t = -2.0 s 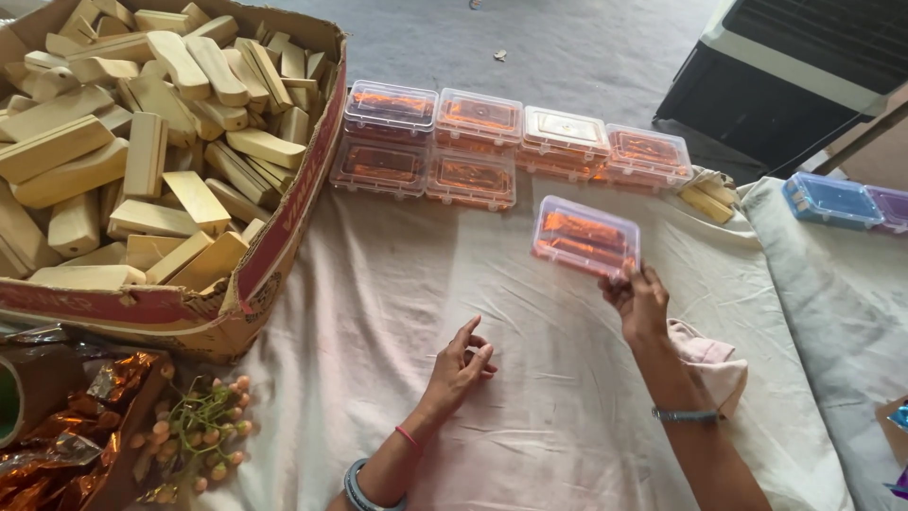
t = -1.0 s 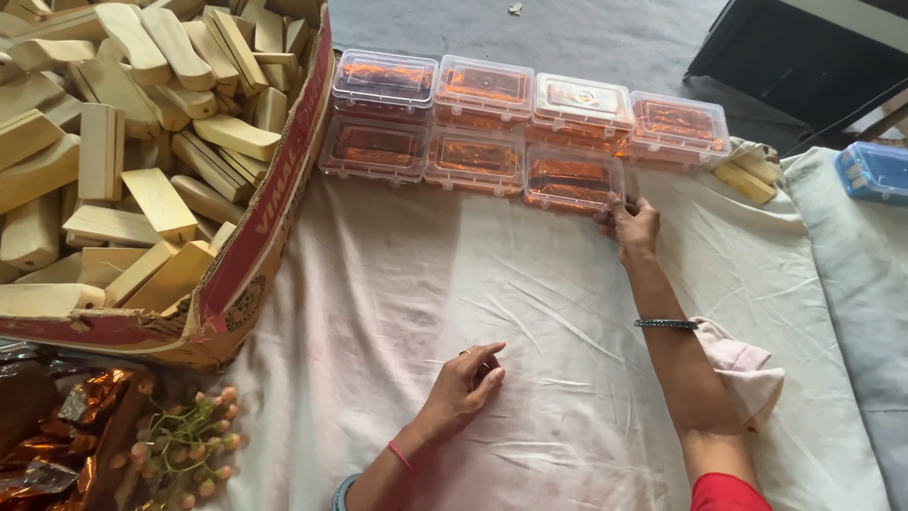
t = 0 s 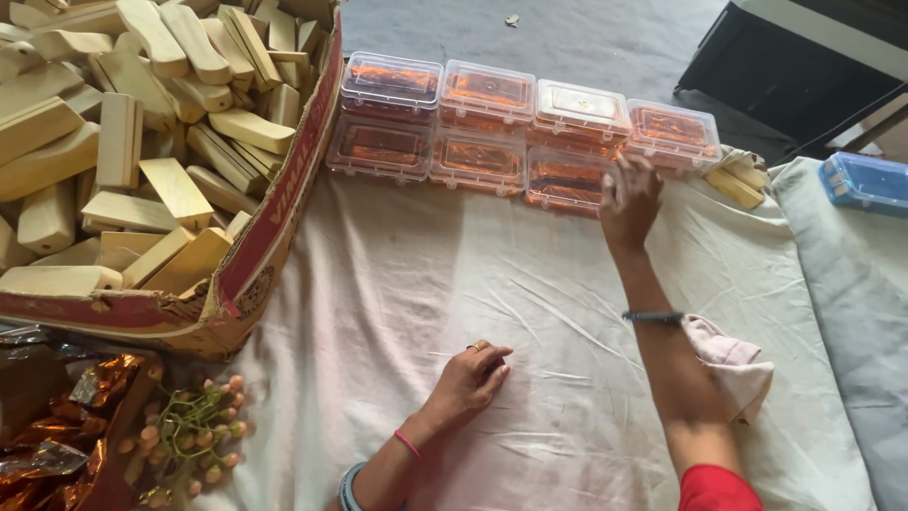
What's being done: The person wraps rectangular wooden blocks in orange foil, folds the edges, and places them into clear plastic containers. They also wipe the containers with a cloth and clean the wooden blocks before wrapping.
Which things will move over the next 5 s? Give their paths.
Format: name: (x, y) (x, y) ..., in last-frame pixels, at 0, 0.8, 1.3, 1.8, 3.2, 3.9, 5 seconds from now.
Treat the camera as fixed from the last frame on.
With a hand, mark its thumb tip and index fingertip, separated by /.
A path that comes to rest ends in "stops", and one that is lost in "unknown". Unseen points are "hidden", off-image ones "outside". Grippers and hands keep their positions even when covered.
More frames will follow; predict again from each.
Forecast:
pink wiping cloth: (733, 365) (733, 365) (733, 365) (733, 365) (733, 365) (702, 376) (574, 286)
left hand: (506, 367)/(510, 353) (507, 369)/(512, 355) (505, 371)/(511, 357) (505, 369)/(511, 355) (506, 365)/(510, 353) (506, 362)/(510, 350) outside/(522, 462)
right hand: (612, 179)/(623, 155) (576, 133)/(579, 124) (554, 143)/(577, 125) (553, 142)/(574, 122) (582, 209)/(594, 182) (685, 395)/(704, 370) (570, 300)/(568, 279)

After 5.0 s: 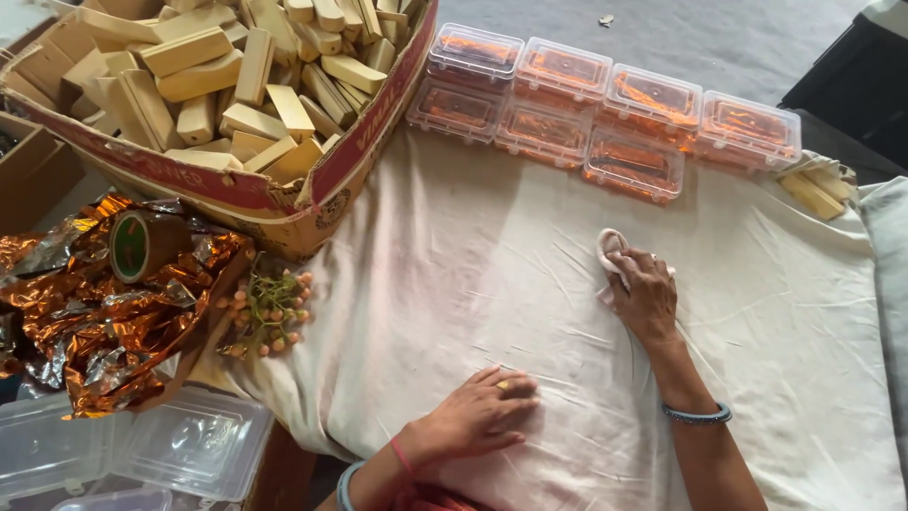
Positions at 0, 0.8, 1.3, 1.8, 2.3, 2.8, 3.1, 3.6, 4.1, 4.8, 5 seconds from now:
pink wiping cloth: (614, 260) (612, 260) (605, 259) (610, 267) (610, 261) (619, 264) (618, 261) (623, 262) (749, 273) (554, 275) (556, 263)
pale wooden block: (186, 51) (186, 51) (186, 51) (196, 71) (171, 46) (236, 78) (214, 57) (491, 146) (651, 288) (542, 308) (553, 314)
pale grooved wooden block: (254, 67) (254, 67) (254, 67) (254, 67) (254, 67) (262, 68) (250, 43) (534, 131) (684, 307) stops
left hand: (521, 440)/(537, 401) (429, 352)/(427, 309) (193, 65)/(180, 41) (217, 126)/(185, 48) (188, 73)/(165, 55) (269, 103)/(237, 88) (244, 83)/(220, 71) (501, 168)/(489, 152) (667, 304)/(661, 291) (523, 254)/(566, 261) (529, 253)/(565, 257)
right hand: (609, 276)/(611, 255) (607, 271)/(612, 259) (603, 273)/(606, 256) (607, 284)/(612, 269) (606, 278)/(610, 266) (613, 278)/(618, 264) (612, 278)/(617, 263) (618, 275)/(623, 263) (771, 270)/(757, 269) (558, 299)/(559, 281) (557, 285)/(556, 264)

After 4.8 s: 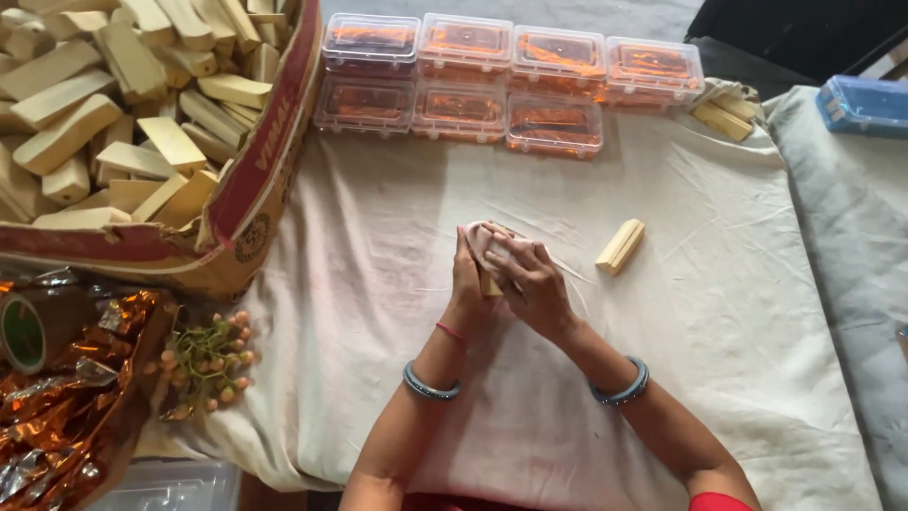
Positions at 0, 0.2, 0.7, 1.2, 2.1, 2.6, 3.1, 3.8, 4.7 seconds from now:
pink wiping cloth: (487, 244) (489, 231) (507, 252) (487, 254) (509, 264) (504, 247) (493, 261) (512, 258) (488, 269)
pale wooden block: (490, 278) (499, 283) (493, 234) (482, 234) (498, 261) (497, 270) (481, 240) (500, 287) (470, 235)
left hand: (460, 230)/(503, 228) (465, 228)/(501, 224) (451, 221)/(494, 211) (445, 216)/(489, 228) (491, 229)/(507, 225) (486, 225)/(511, 219) (454, 218)/(490, 211) (502, 228)/(522, 249) (460, 221)/(485, 222)
right hand: (499, 266)/(496, 249) (495, 253)/(490, 233) (492, 276)/(485, 255) (485, 280)/(478, 258) (515, 253)/(517, 227) (508, 256)/(507, 228) (488, 285)/(479, 276) (512, 249)/(515, 236) (483, 285)/(483, 272)

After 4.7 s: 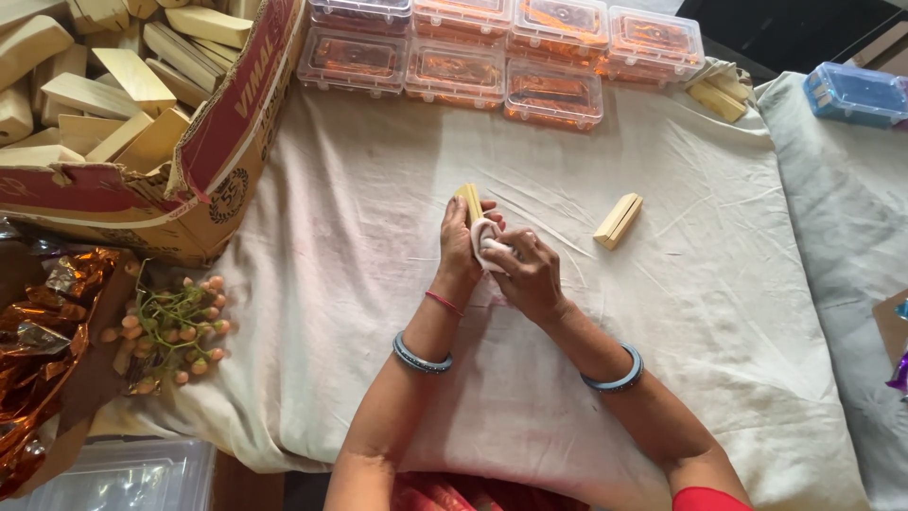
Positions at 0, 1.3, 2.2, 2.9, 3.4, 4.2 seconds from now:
pink wiping cloth: (490, 244) (529, 234) (508, 236) (506, 231) (484, 259) (523, 273)
pale wooden block: (471, 209) (521, 244) (493, 237) (489, 239) (471, 212) (504, 212)
left hand: (457, 195)/(483, 197) (530, 213)/(535, 226) (484, 195)/(492, 178) (465, 189)/(489, 173) (441, 188)/(464, 172) (514, 198)/(507, 183)
right hand: (483, 261)/(485, 247) (529, 213)/(530, 196) (498, 234)/(502, 207) (497, 236)/(495, 212) (482, 272)/(477, 254) (515, 220)/(516, 213)

